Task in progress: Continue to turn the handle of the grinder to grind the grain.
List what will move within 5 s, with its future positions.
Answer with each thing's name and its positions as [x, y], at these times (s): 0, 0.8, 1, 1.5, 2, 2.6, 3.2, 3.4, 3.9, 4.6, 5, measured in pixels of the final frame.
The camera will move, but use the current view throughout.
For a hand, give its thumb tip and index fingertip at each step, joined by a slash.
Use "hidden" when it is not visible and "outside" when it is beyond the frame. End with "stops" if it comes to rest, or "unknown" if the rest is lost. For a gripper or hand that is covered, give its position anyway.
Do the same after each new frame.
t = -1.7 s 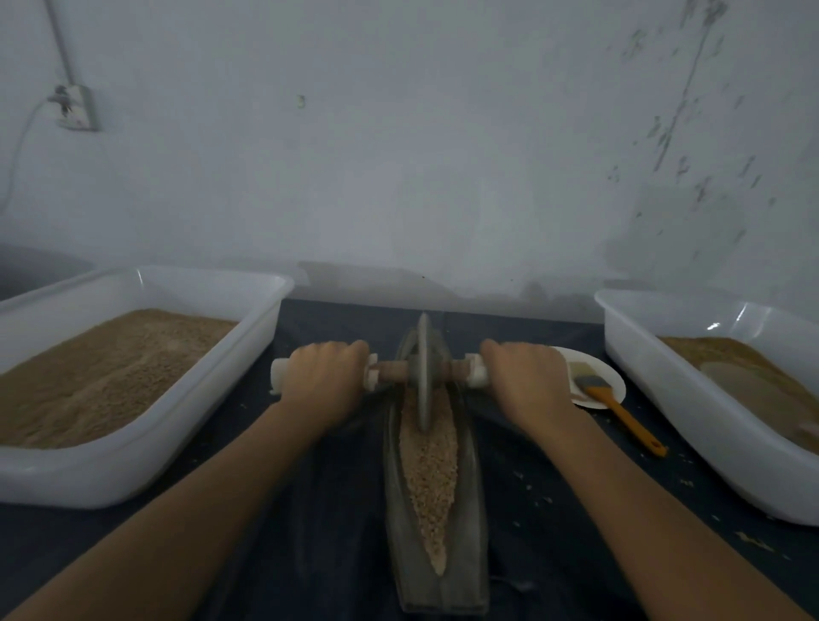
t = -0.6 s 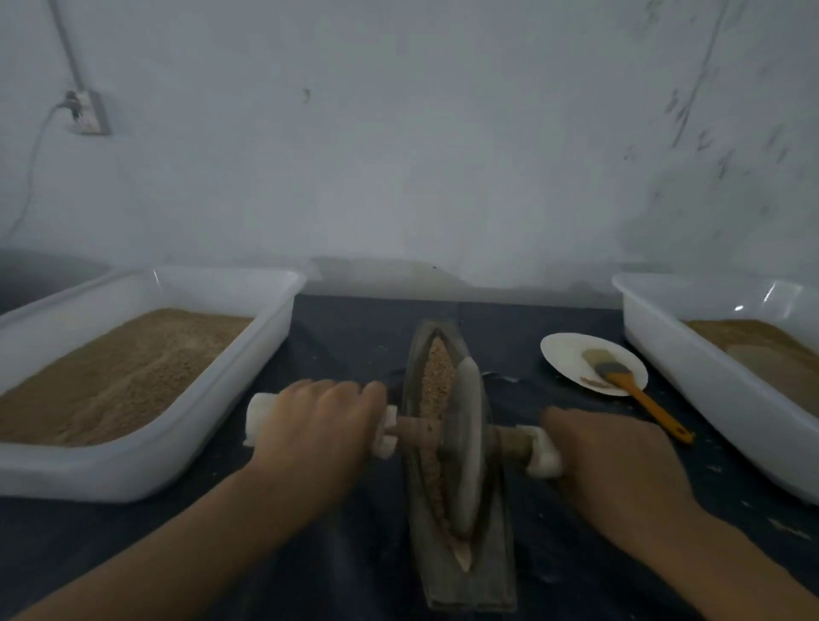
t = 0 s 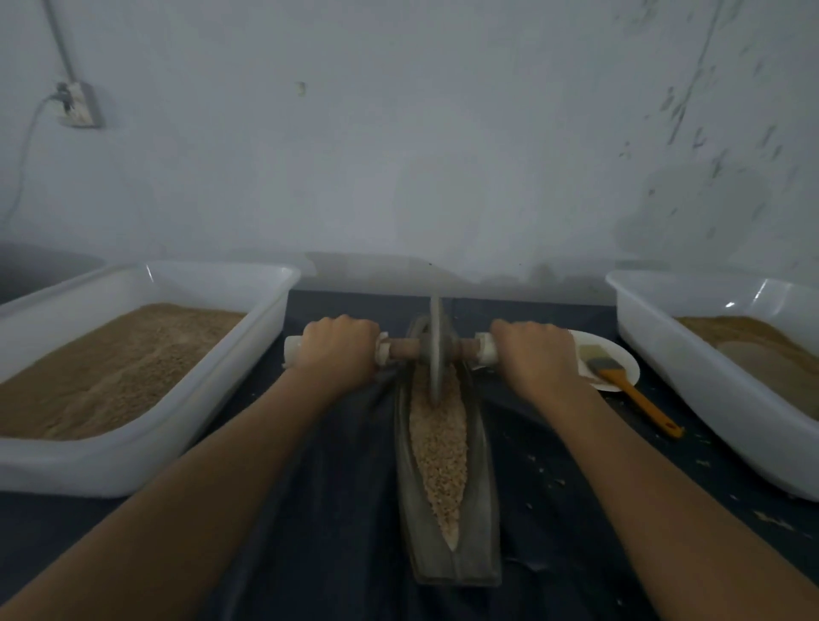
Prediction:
metal grinding wheel with wooden handles: [435, 348] [439, 344] [428, 368] [442, 401] [437, 418] [443, 346] [456, 421] [442, 355] [464, 448] [433, 382] [445, 412]
left hand: [377, 355]/[363, 350] [382, 341]/[370, 339] [374, 379]/[352, 377] [363, 404]/[350, 393] [361, 429]/[346, 419] [385, 345]/[374, 337] [371, 414]/[362, 400] [378, 354]/[371, 345] [364, 464]/[361, 432] [373, 391]/[361, 383] [369, 417]/[360, 400]
right hand: [496, 350]/[498, 336] [497, 350]/[502, 342] [498, 363]/[497, 347] [520, 430]/[524, 409] [533, 446]/[526, 416] [494, 348]/[500, 341] [510, 441]/[532, 429] [493, 362]/[502, 354] [551, 505]/[554, 460] [502, 393]/[505, 373] [510, 424]/[521, 411]

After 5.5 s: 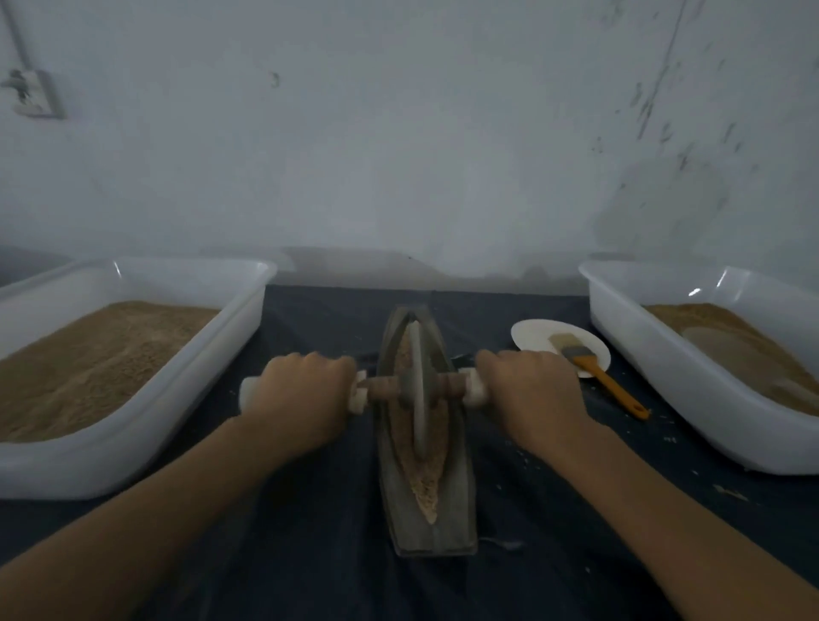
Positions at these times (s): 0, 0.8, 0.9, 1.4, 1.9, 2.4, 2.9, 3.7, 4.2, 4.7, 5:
metal grinding wheel with wooden handles: [417, 388] [413, 367] [416, 400] [418, 358] [419, 411] [412, 341] [433, 442] [424, 416] [419, 345] [438, 445] [420, 379]
left hand: [352, 395]/[340, 384] [354, 378]/[339, 370] [343, 413]/[325, 406] [357, 364]/[345, 355] [340, 417]/[326, 410] [352, 350]/[341, 347] [345, 442]/[323, 433] [343, 425]/[324, 417] [358, 348]/[347, 339] [312, 481]/[314, 445] [356, 376]/[340, 372]
right hand: [487, 397]/[490, 379] [482, 369]/[481, 354] [501, 413]/[498, 392] [470, 360]/[480, 350] [508, 429]/[504, 406] [471, 341]/[473, 328] [530, 471]/[523, 436] [509, 430]/[511, 412] [460, 357]/[473, 342] [529, 487]/[531, 448] [483, 390]/[489, 373]

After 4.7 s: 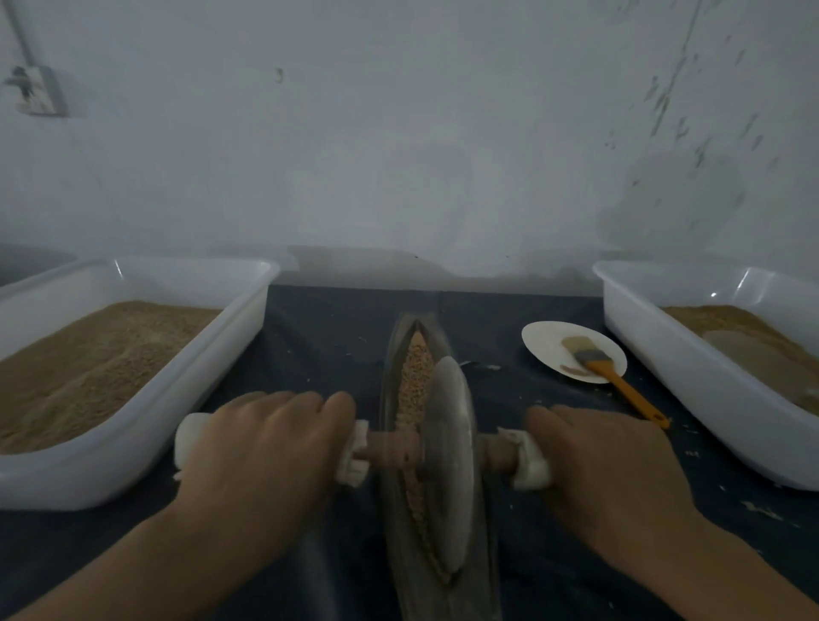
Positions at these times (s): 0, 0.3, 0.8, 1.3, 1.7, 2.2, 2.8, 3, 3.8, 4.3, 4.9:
metal grinding wheel with wooden handles: [448, 457] [428, 384] [436, 433] [427, 346] [443, 435] [420, 343] [439, 436] [418, 360] [425, 376] [438, 399] [425, 343]
left hand: [314, 493]/[316, 456] [361, 381]/[344, 377] [330, 476]/[327, 447] [363, 343]/[352, 334] [331, 462]/[331, 437] [361, 346]/[352, 339] [351, 445]/[338, 426] [356, 370]/[344, 362] [360, 383]/[350, 371] [365, 405]/[357, 386] [366, 348]/[358, 335]
right hand: [544, 502]/[548, 462] [494, 397]/[501, 379] [532, 470]/[532, 437] [476, 356]/[488, 348] [536, 476]/[540, 441] [475, 346]/[483, 332] [529, 478]/[534, 444] [478, 364]/[484, 346] [476, 377]/[483, 364] [488, 415]/[497, 398] [472, 346]/[476, 336]

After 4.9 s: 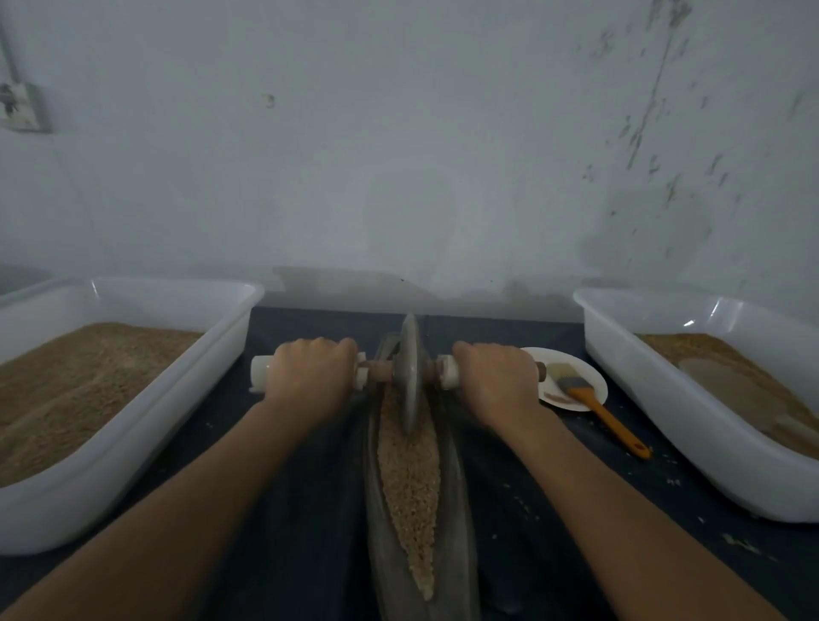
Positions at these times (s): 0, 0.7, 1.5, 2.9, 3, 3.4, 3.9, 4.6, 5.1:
metal grinding wheel with wooden handles: [409, 371] [411, 417] [413, 451] [411, 374] [415, 405] [423, 444] [415, 402] [413, 353] [416, 469]
left hand: [349, 376]/[341, 363] [336, 422]/[331, 408] [331, 456]/[319, 447] [349, 378]/[341, 367] [347, 410]/[337, 395] [342, 444]/[333, 430] [348, 408]/[340, 391] [346, 345]/[342, 333] [332, 491]/[318, 469]
right hand: [456, 374]/[461, 365] [488, 438]/[489, 421] [508, 486]/[503, 457] [454, 379]/[465, 364] [465, 416]/[474, 398] [497, 485]/[503, 455] [467, 412]/[474, 396] [459, 360]/[465, 348] [520, 504]/[506, 462]

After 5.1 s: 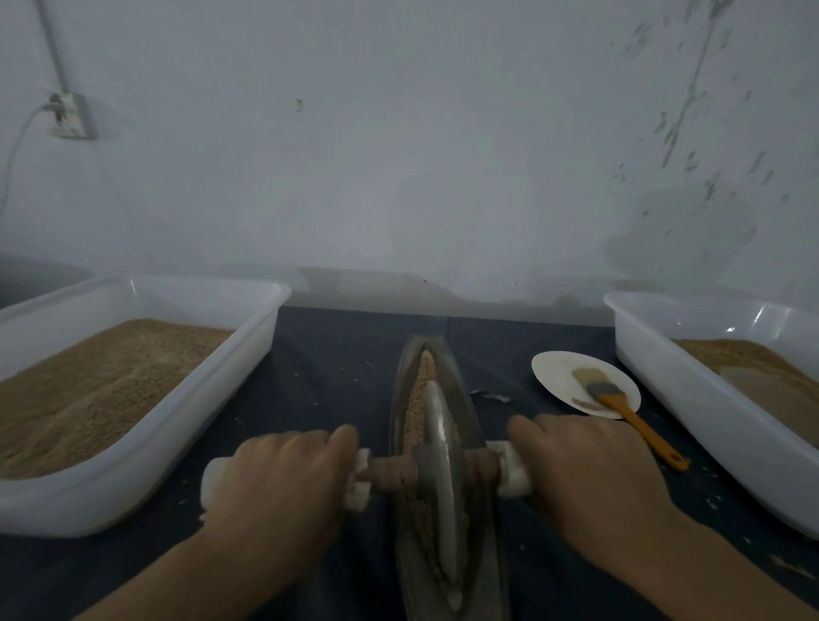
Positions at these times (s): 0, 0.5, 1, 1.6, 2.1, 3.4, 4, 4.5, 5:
metal grinding wheel with wooden handles: [442, 471] [438, 356] [446, 467] [442, 402] [440, 398] [450, 419] [434, 371] [450, 480] [440, 372]
left hand: [357, 490]/[345, 467] [374, 354]/[371, 344] [354, 474]/[345, 454] [370, 406]/[366, 387] [370, 400]/[363, 384] [374, 418]/[373, 399] [375, 373]/[365, 361] [331, 524]/[329, 491] [375, 365]/[368, 356]
right hand: [548, 512]/[535, 468] [483, 363]/[490, 350] [545, 491]/[540, 467] [496, 417]/[502, 398] [488, 409]/[499, 394] [500, 444]/[512, 425] [492, 378]/[496, 360] [567, 511]/[562, 481] [486, 383]/[497, 368]

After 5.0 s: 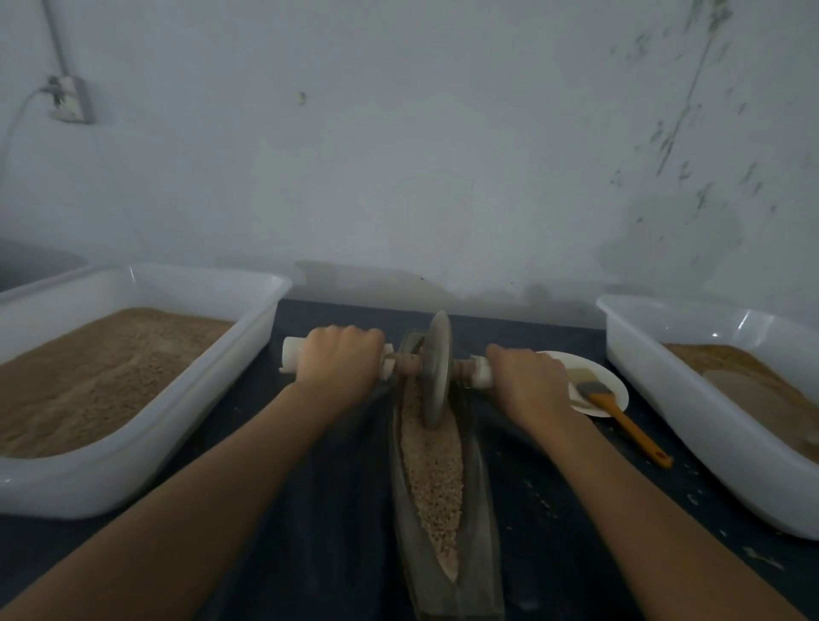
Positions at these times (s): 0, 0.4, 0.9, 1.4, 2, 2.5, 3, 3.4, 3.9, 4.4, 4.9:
metal grinding wheel with wooden handles: [436, 368] [449, 474] [433, 370] [441, 446] [450, 448] [436, 380] [455, 477] [437, 372] [447, 477] [427, 369] [441, 442]
left hand: [373, 360]/[367, 350] [333, 520]/[339, 470] [371, 370]/[363, 360] [357, 449]/[351, 429] [359, 456]/[361, 428] [374, 373]/[367, 365] [337, 534]/[350, 477] [377, 364]/[370, 354] [339, 544]/[344, 483] [379, 371]/[367, 361] [361, 452]/[361, 423]
right hand: [481, 380]/[492, 365] [559, 516]/[554, 480] [487, 377]/[491, 364] [522, 480]/[525, 451] [514, 494]/[526, 458] [488, 393]/[497, 378] [523, 493]/[544, 476] [486, 386]/[497, 375] [530, 529]/[520, 472] [479, 372]/[484, 360] [516, 484]/[516, 452]

